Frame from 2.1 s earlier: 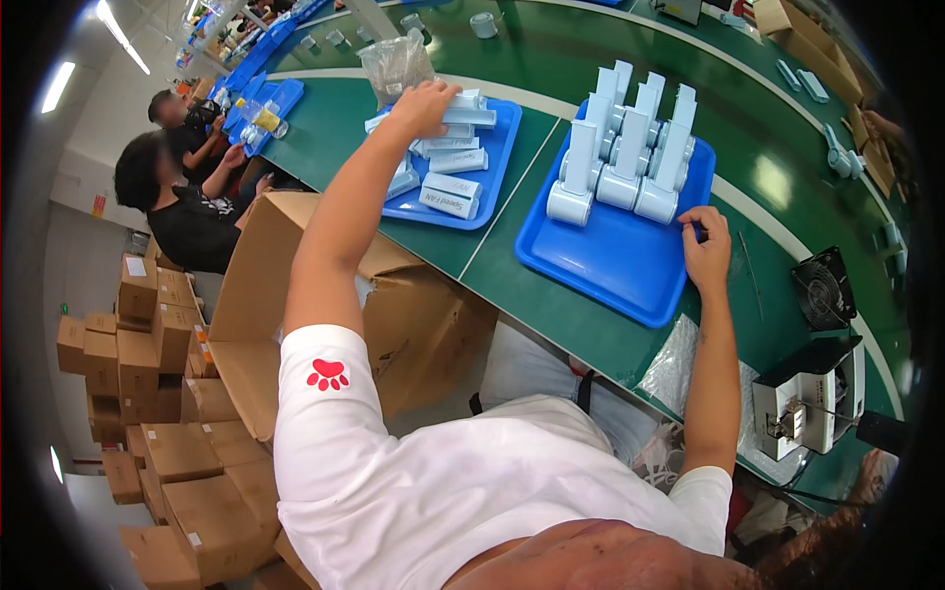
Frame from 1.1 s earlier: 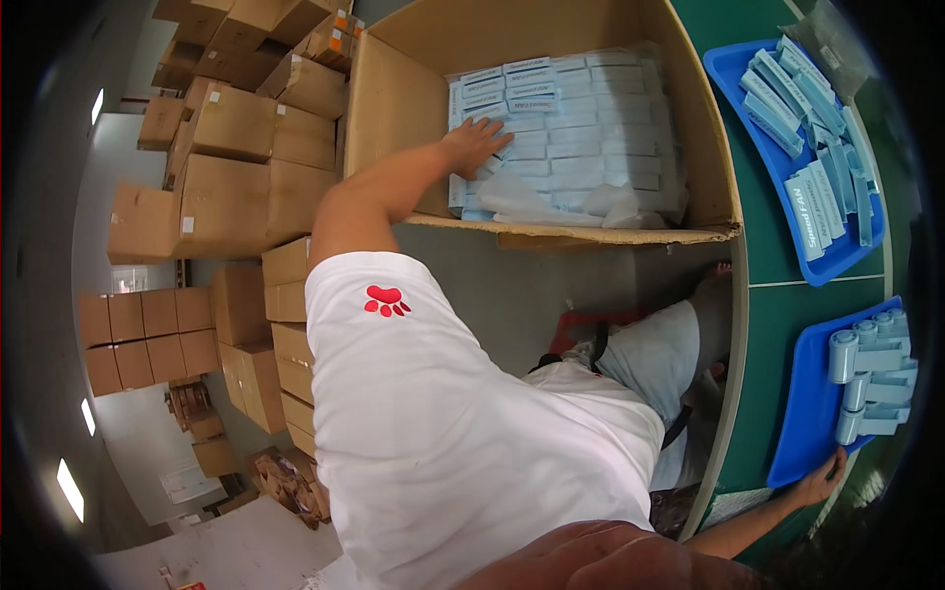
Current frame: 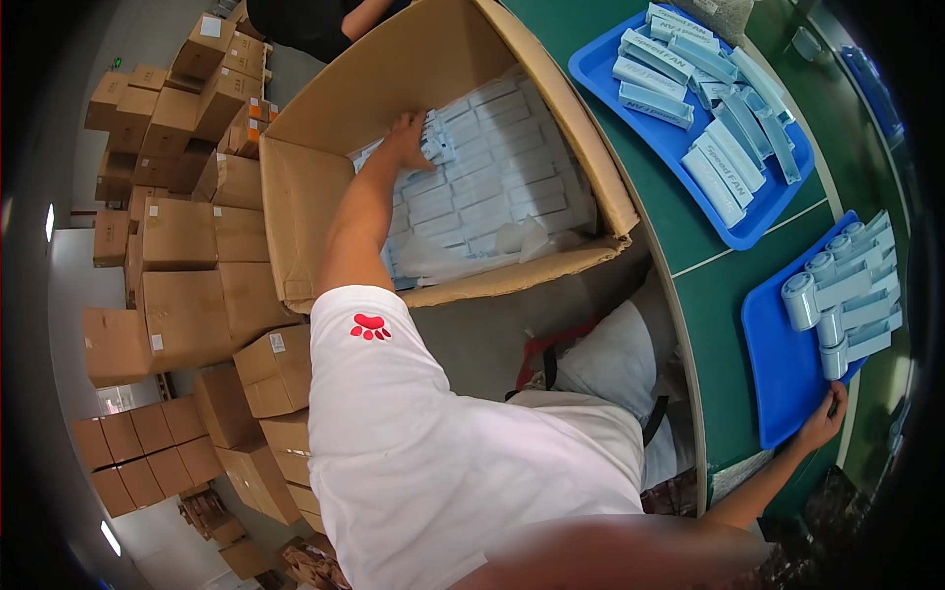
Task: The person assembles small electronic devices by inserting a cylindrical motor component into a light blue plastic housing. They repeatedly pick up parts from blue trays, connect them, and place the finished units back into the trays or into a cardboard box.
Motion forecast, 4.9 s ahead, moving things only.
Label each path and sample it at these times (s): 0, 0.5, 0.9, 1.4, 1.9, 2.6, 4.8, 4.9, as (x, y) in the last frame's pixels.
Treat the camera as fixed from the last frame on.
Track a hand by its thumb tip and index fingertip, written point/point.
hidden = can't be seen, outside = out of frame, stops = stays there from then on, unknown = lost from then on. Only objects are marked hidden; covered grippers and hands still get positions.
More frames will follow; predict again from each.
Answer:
second bunch of light blue housings: (436, 140) (433, 140) (438, 142) (437, 147) (431, 145) (427, 139) (731, 143) (731, 143)
left hand: (430, 170)/(423, 113) (430, 171)/(421, 113) (438, 173)/(427, 111) (435, 173)/(426, 114) (430, 163)/(429, 129) (429, 158)/(417, 134) (415, 192)/(409, 158) (416, 189)/(408, 145)

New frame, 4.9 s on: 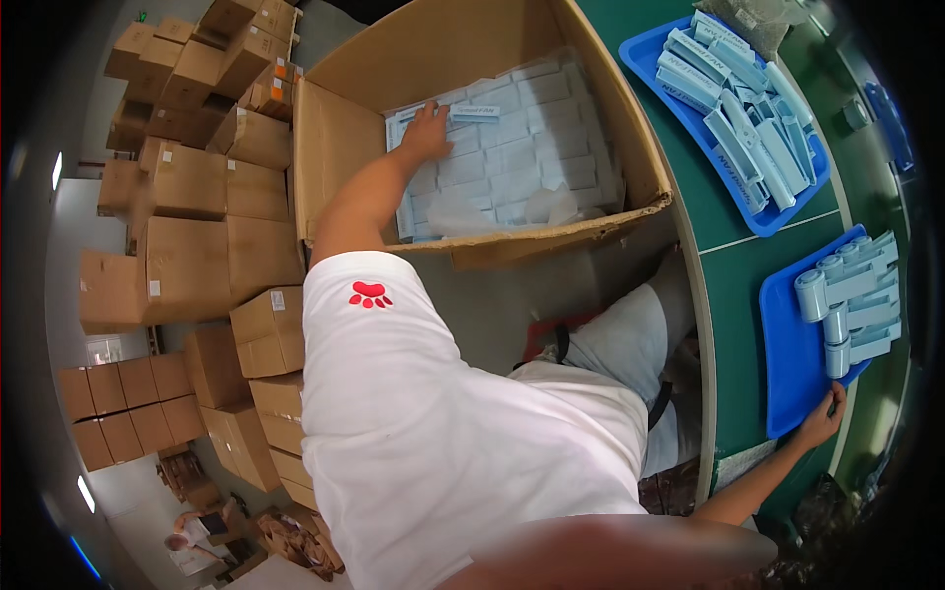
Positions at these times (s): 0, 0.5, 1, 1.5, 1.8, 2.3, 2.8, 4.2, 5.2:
third bunch of light blue housings: (413, 121) (417, 134) (428, 132) (416, 109) (387, 97) (778, 65) (769, 98) hidden hidden
fourth bunch of light blue housings: hidden hidden hidden hidden hidden hidden hidden (402, 169) (410, 130)
left hand: (446, 153)/(443, 110) (419, 165)/(423, 104) (414, 159)/(425, 97) (419, 131)/(411, 80) (399, 98)/(371, 67) (746, 81)/(797, 32) (721, 93)/(784, 64) (404, 200)/(391, 184) (414, 156)/(406, 142)
right hand: (834, 393)/(837, 384) (826, 394)/(829, 387) (822, 390)/(825, 384) (824, 392)/(827, 387) (824, 388)/(828, 381) (824, 385)/(827, 379) (822, 385)/(825, 380) (564, 323)/(554, 303) (567, 322)/(559, 296)

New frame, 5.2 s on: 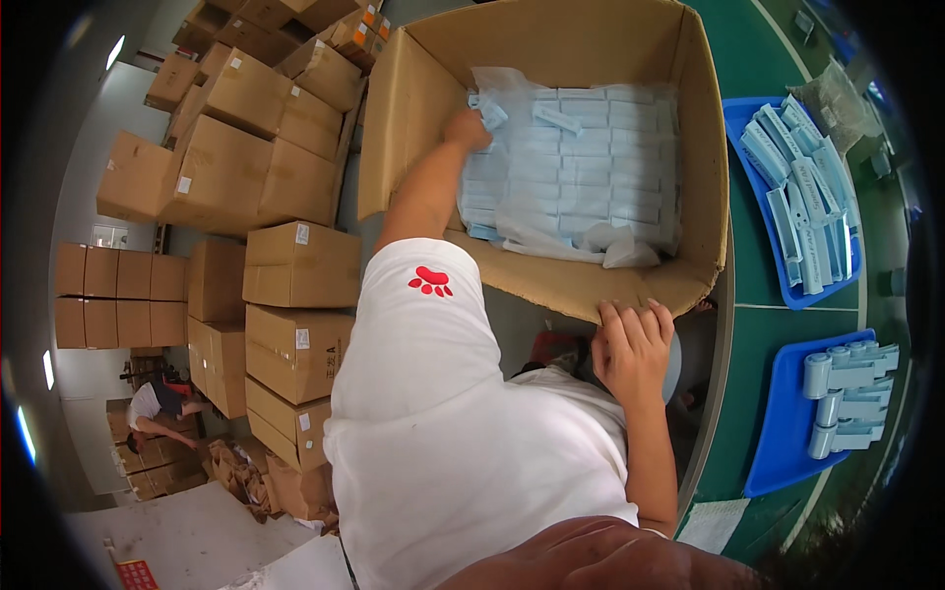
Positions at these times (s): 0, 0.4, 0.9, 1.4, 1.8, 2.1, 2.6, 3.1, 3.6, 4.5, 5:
fourth bunch of light blue housings: (487, 112) (470, 102) (457, 8) (848, 214) (833, 215) (831, 221) (833, 209) (791, 150) hidden hidden hidden
single light blue housing: (557, 118) (557, 118) (557, 118) (557, 118) (557, 118) (557, 118) (557, 118) (557, 118) (557, 118) (543, 100) (760, 102)
left hand: (485, 137)/(480, 122) (466, 123)/(453, 110) (445, 25)/(420, 13) (836, 229)/(841, 197) (826, 205)/(839, 198) (827, 212)/(840, 214) (848, 211)/(856, 199) (773, 79)/(765, 76) (721, 28)/(709, 0) (536, 104)/(532, 92) (729, 72)/(739, 72)
right hand: (606, 332)/(607, 305) (606, 333)/(601, 308) (593, 307)/(598, 291) (594, 309)/(599, 299) (589, 311)/(596, 300) (589, 313)/(594, 302) (585, 313)/(592, 301) (594, 312)/(599, 297) stops

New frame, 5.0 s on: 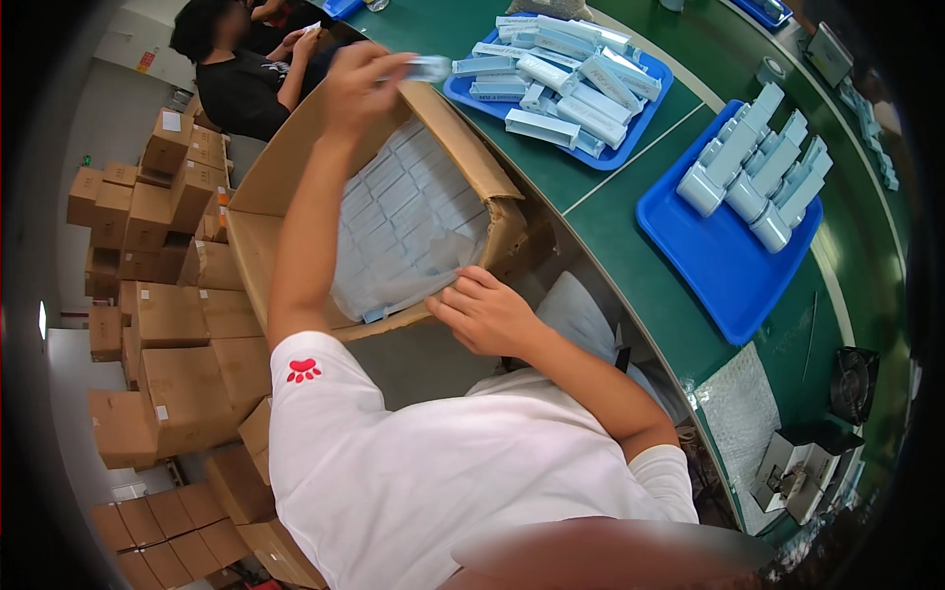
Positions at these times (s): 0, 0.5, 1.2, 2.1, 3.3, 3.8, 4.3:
single light blue housing: (421, 68) (488, 84) hidden hidden hidden hidden hidden
translucent white packing sheet: (406, 229) (406, 229) (409, 234) (404, 252) (422, 246) (425, 248) (404, 251)
left hand: (406, 66)/(410, 59) (484, 101)/(491, 88) (440, 235)/(440, 227) (478, 275)/(478, 282) (503, 253)/(514, 278) (503, 253)/(512, 267) (486, 247)/(482, 242)

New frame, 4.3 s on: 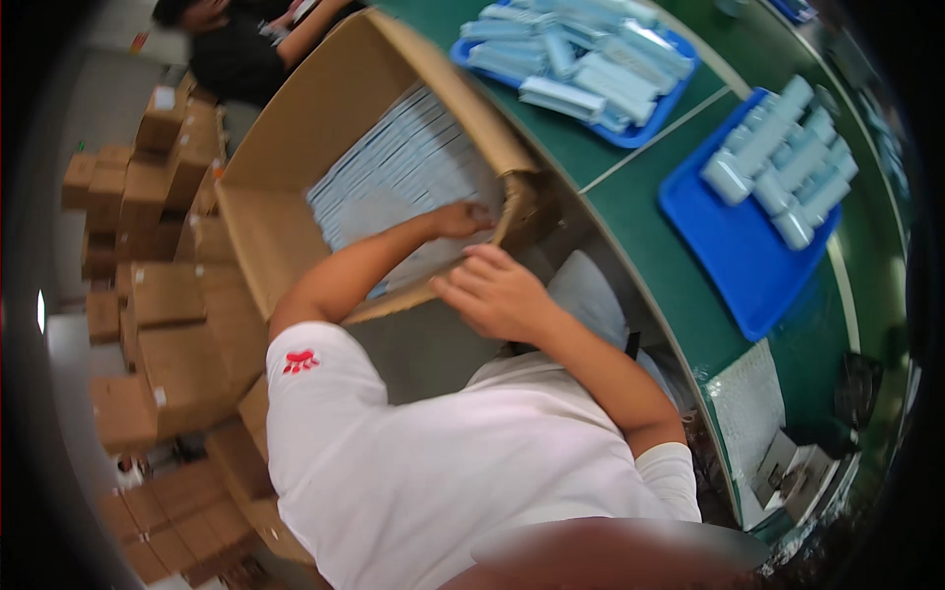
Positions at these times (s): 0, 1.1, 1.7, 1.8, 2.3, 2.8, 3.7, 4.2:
translucent white packing sheet: (406, 224) (387, 216) stops
cylindrical fan motor head: (841, 124) (841, 124) (841, 124) (841, 124) (841, 124) (841, 124) (861, 165) (780, 339)
left hand: (493, 221)/(488, 215) (567, 302)/(562, 305) (645, 338)/(645, 328) (646, 333)/(647, 324) (645, 332)/(649, 322) (577, 143)/(577, 111) (640, 240)/(653, 240) (739, 352)/(759, 304)
right hand: (465, 302)/(440, 284) (587, 356)/(583, 337) (706, 411)/(712, 404) (709, 411)/(713, 403) (736, 383)/(739, 377) unknown

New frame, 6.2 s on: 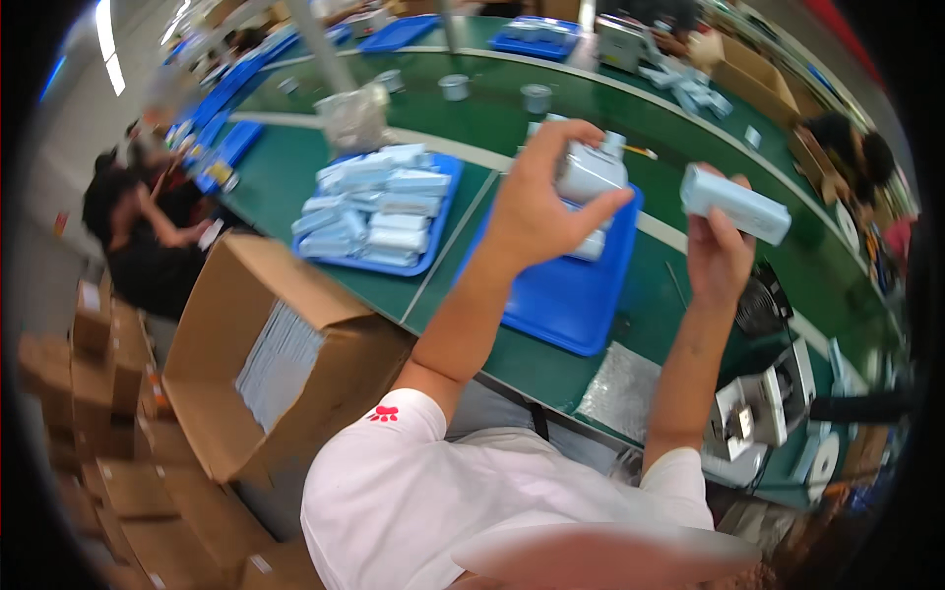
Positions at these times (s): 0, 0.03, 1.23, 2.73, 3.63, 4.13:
cylindrical fan motor head: (589, 170) (598, 171) (643, 212) (656, 206) (667, 223) (638, 198)
light blue Speed FAN housing: (734, 204) (738, 212) (739, 210) (735, 219) (743, 228) (721, 223)
left hand: (616, 207)/(595, 148) (626, 197)/(605, 139) (662, 259)/(659, 160) (675, 261)/(678, 165) (687, 261)/(700, 196) (664, 187)/(671, 168)
right hand: (712, 209)/(717, 186) (720, 212)/(726, 192) (704, 200)/(734, 174) (698, 222)/(732, 189) (716, 232)/(740, 199) (685, 233)/(714, 183)

